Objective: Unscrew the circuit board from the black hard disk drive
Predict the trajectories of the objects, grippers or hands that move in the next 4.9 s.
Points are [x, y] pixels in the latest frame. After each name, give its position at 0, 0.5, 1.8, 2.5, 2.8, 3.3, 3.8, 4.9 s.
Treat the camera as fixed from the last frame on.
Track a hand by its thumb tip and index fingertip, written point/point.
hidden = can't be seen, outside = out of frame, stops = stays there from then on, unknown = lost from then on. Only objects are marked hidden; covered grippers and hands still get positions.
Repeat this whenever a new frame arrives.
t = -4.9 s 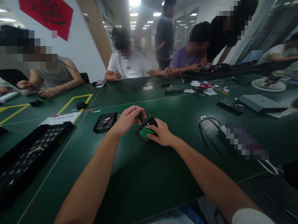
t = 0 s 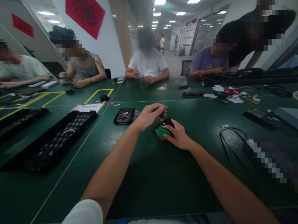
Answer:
left hand: [165, 107]/[167, 109] [166, 111]/[163, 110] [167, 110]/[163, 111] [166, 108]/[161, 109] [164, 106]/[167, 107] [165, 106]/[168, 106] [166, 108]/[162, 110] [163, 106]/[165, 107]

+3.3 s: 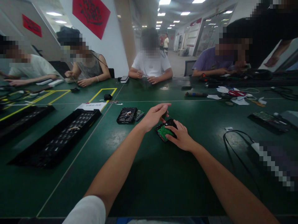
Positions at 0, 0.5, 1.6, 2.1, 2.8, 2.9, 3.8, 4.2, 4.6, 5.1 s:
left hand: [168, 107]/[171, 107] [169, 109]/[166, 111] [166, 107]/[169, 108] [169, 109]/[167, 111] [167, 106]/[169, 109] [166, 105]/[168, 108] [168, 108]/[166, 110] [166, 108]/[168, 108] [169, 110]/[164, 110] [165, 105]/[168, 109]

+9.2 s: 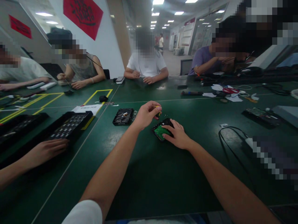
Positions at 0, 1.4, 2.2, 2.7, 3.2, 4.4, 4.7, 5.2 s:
left hand: [162, 108]/[161, 107] [161, 107]/[161, 106] [162, 109]/[165, 108] [164, 111]/[166, 109] [164, 111]/[165, 108] [165, 110]/[167, 110] [163, 108]/[165, 110] [163, 107]/[164, 109]

